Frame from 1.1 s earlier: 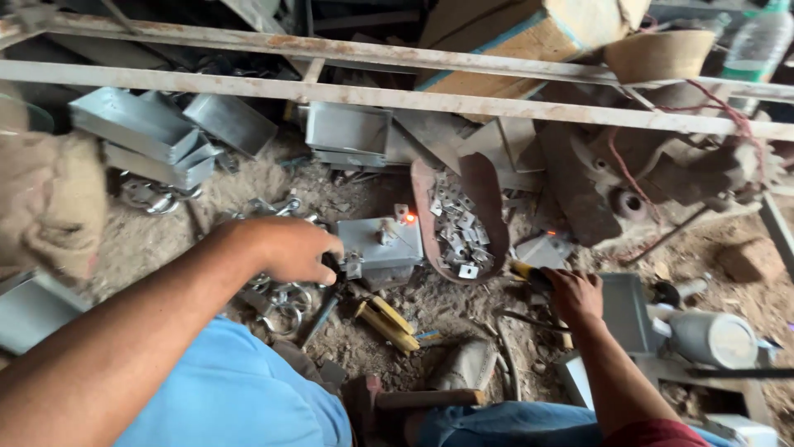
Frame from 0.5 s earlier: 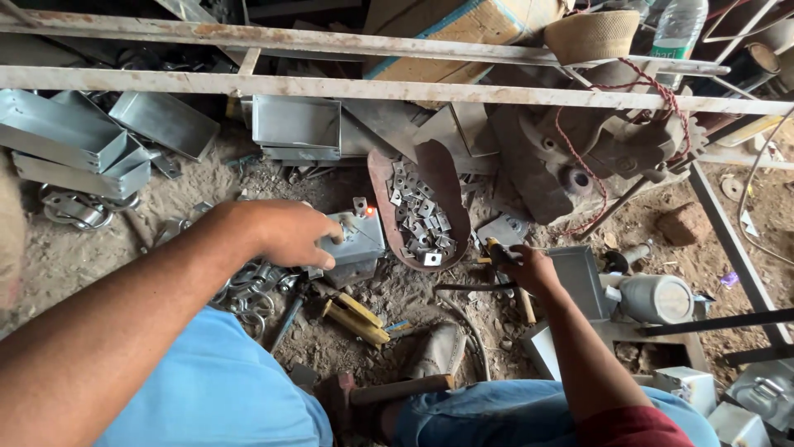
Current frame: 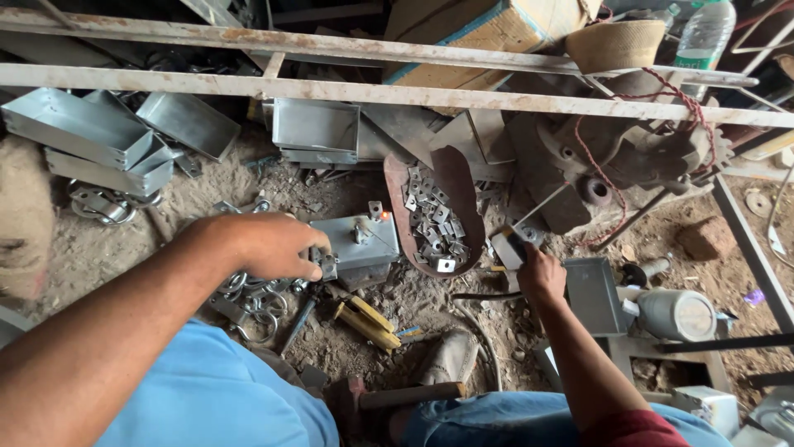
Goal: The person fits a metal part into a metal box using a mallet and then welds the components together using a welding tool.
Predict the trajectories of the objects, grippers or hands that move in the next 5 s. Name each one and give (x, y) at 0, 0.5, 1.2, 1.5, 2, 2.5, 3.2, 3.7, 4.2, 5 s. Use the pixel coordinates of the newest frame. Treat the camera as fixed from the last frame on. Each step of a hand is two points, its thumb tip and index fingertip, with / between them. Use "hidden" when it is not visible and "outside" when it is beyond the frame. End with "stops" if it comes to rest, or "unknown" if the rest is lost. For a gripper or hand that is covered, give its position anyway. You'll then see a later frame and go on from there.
metal box with welded fittings: (355, 241) (355, 241) (355, 241) (355, 241) (355, 241) (365, 234) (369, 226) (366, 233) (364, 235) (356, 240)
welding electrode holder with rod: (517, 246) (503, 246) (491, 239) stops
left hand: (317, 278)/(323, 255) (311, 246)/(315, 227) (347, 201)/(341, 213) (345, 202)/(334, 211) (336, 203)/(323, 206) (338, 215)/(337, 220) (368, 213)/(366, 216) (337, 238)/(332, 243) (350, 256)/(364, 251) (373, 287)/(348, 267)
right hand: (525, 264)/(522, 246) (496, 272)/(491, 264) (528, 345)/(524, 319) (512, 348)/(507, 319) (512, 344)/(504, 314) (512, 342)/(503, 314) (507, 347)/(498, 313) stops

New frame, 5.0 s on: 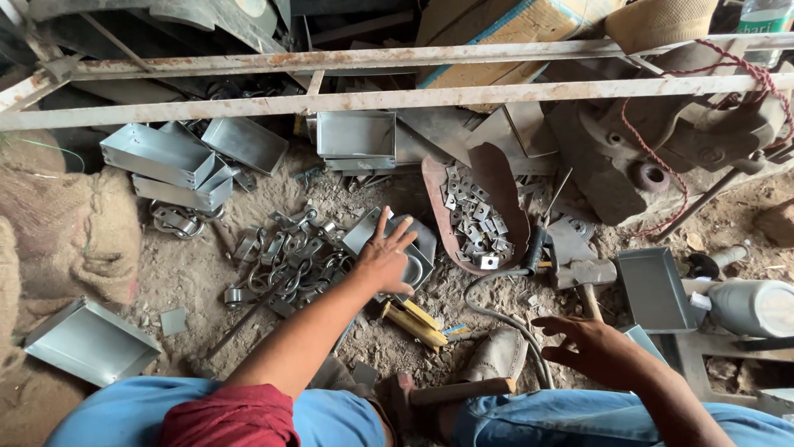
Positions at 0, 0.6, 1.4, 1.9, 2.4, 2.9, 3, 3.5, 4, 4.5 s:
metal box with welded fittings: (388, 252) (397, 261) (387, 275) (413, 261) (459, 255) (729, 373) (759, 401) hidden hidden hidden
left hand: (406, 294)/(381, 275) (410, 260)/(396, 264) (378, 231)/(374, 234) (422, 220)/(413, 226) (436, 233)/(446, 198) (310, 312)/(327, 277) (315, 307)/(330, 273) (316, 306)/(326, 274) (300, 305)/(306, 269) (298, 315)/(303, 280)
right hand: (544, 353)/(530, 320) (545, 353)/(531, 321) (546, 356)/(532, 324) (510, 319)/(508, 279) (498, 231)/(496, 218) (786, 377)/(777, 404) outside/(793, 444) outside (788, 420)/outside (575, 319)/(565, 301)

